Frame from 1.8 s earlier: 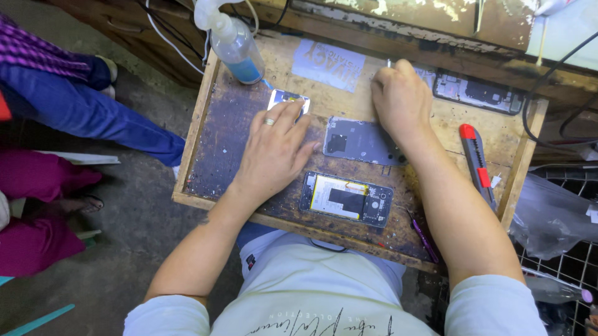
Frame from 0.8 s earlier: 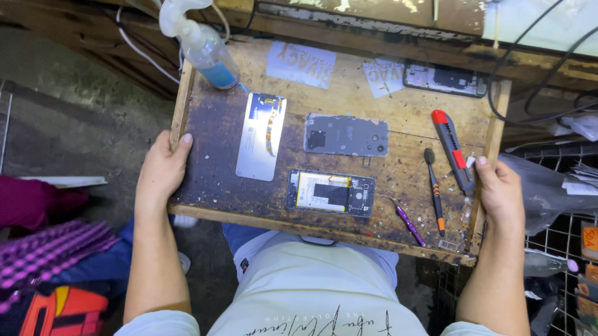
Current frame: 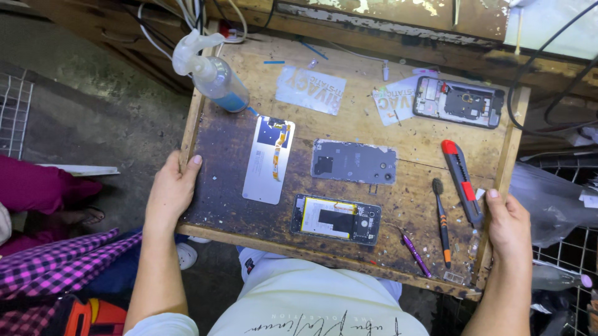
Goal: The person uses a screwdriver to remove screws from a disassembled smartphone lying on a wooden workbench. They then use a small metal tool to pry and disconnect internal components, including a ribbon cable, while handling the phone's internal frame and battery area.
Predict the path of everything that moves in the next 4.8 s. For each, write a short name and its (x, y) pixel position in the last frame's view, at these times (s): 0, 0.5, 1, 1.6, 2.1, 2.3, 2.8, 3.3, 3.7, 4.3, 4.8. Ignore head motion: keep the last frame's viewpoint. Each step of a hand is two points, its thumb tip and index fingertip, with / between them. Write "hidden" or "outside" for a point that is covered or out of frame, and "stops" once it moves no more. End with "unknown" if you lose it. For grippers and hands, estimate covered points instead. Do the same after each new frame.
wooden drawer tray: (348, 163) (354, 166) (358, 166) (341, 159) (337, 153) (343, 149) (350, 151) (350, 151) (353, 152) (358, 166) (358, 166)
clear spray bottle with blue label: (215, 79) (215, 80) (243, 24) (268, 25) (215, 90) stops
gray phone back cover: (354, 162) (354, 162) (354, 162) (354, 162) (354, 162) (354, 162) (354, 162) (354, 162) (354, 162) (368, 154) (375, 134)
metal tweezers: hidden hidden hidden hidden hidden hidden hidden hidden hidden (445, 179) (399, 170)
small black SIM tray: (373, 189) (373, 189) (373, 189) (373, 189) (373, 189) (373, 189) (373, 189) (373, 189) (373, 189) (373, 189) (382, 179)
left hand: (198, 156)/(189, 162) (242, 116)/(192, 70) (269, 46)/outside (290, 47)/(251, 6) (239, 108)/(205, 79) (242, 111)/(204, 78) (201, 170)/(189, 157) (193, 163)/(187, 156) (194, 159)/(183, 151) (351, 171)/(363, 140) (362, 150)/(362, 126)
right hand: (491, 192)/(484, 194) (491, 190)/(484, 193) (489, 191)/(482, 194) (485, 187)/(478, 192) (473, 220)/(474, 225) (471, 231)/(471, 235) (470, 246)/(467, 243) (476, 241)/(468, 241) (480, 236)/(477, 253) (426, 192)/(432, 178) (380, 185)/(387, 171)

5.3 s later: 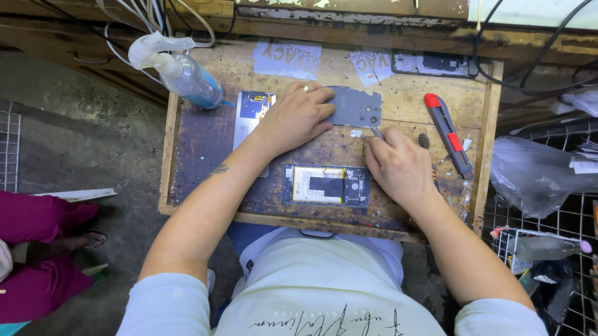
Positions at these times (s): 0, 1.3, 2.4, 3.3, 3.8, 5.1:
gray phone back cover: (344, 106) (342, 94) stops
red and gray utility knife: (448, 135) (448, 135) (448, 135) (448, 135) (445, 134) (471, 136)
metal tweezers: (377, 133) (377, 101) (365, 119) (357, 79) (463, 113) (418, 82)
small silver metal plate: (356, 133) (356, 133) (354, 137) (348, 111) (345, 95) (345, 95)
left hand: (331, 128)/(330, 115) (313, 127)/(307, 126) (317, 113)/(318, 109) (321, 122)/(321, 118) (316, 119)/(320, 116) (355, 231)/(348, 225)
right hand: (366, 153)/(372, 147) (372, 117)/(372, 108) (359, 143)/(361, 136) (349, 100)/(349, 96) (432, 136)/(449, 119) (404, 102)/(406, 97)

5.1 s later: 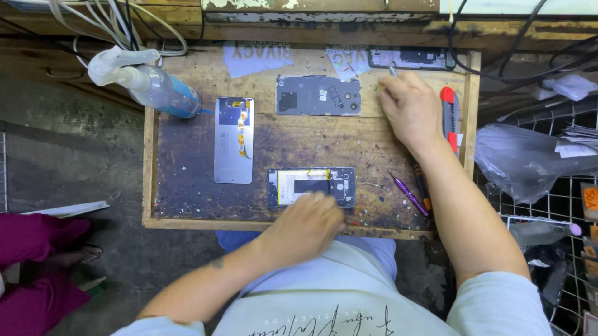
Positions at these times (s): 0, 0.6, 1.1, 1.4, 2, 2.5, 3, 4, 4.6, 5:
metal tweezers: (393, 72) (540, 119) (413, 61) (426, 51) (460, 117) (470, 127) (517, 114) (362, 161) (355, 174) (346, 175)
left hand: (342, 229)/(334, 224) (107, 154)/(92, 144) (304, 162)/(298, 156) (366, 116)/(365, 113) (387, 73)/(385, 74) (393, 75)/(390, 73) (427, 257)/(440, 254) (304, 187)/(316, 188) (303, 192)/(317, 197) (305, 193)/(312, 195)
right hand: (381, 93)/(383, 88) (507, 136)/(507, 133) (401, 75)/(404, 79) (418, 73)/(419, 77) (439, 135)/(441, 130) (446, 142)/(449, 139) (488, 141)/(489, 147) (352, 175)/(351, 146) (344, 186)/(383, 147) (334, 187)/(361, 151)

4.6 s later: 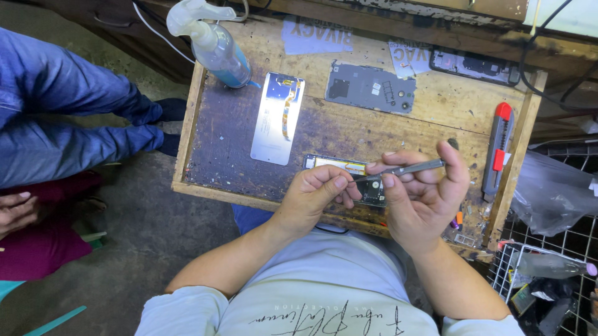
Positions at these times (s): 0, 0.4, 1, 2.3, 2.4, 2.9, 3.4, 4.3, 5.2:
metal tweezers: (404, 170) (396, 169) (345, 155) hidden hidden hidden hidden (429, 177) hidden
left hand: (341, 179)/(352, 187) (343, 181)/(348, 185) (312, 175)/(310, 169) (275, 188)/(282, 172) (282, 194)/(286, 179) (299, 208)/(295, 189) (299, 208)/(296, 188) (332, 195)/(347, 163) (330, 195)/(352, 154)
right hand: (388, 180)/(442, 147) (378, 179)/(421, 146) (335, 165)/(358, 138) (311, 182)/(320, 179) (302, 177)/(313, 173) (291, 175)/(299, 164) (310, 180)/(307, 172) (429, 184)/(437, 184) (394, 185)/(401, 155)

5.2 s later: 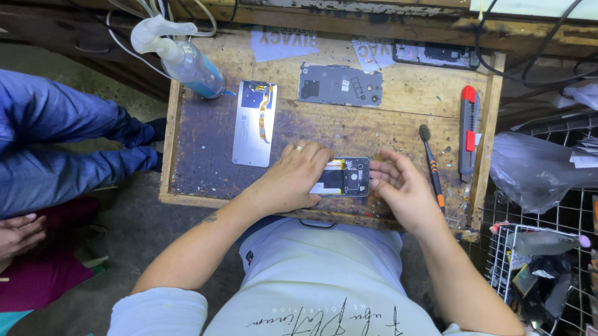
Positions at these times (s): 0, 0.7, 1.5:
opened smartphone with exposed battery: (329, 176) (328, 176) (301, 105)
left hand: (313, 198)/(329, 155) (315, 198)/(332, 155) (267, 106)/(320, 92)
right hand: (375, 181)/(380, 151) (384, 176)/(382, 151) (371, 109)/(375, 86)

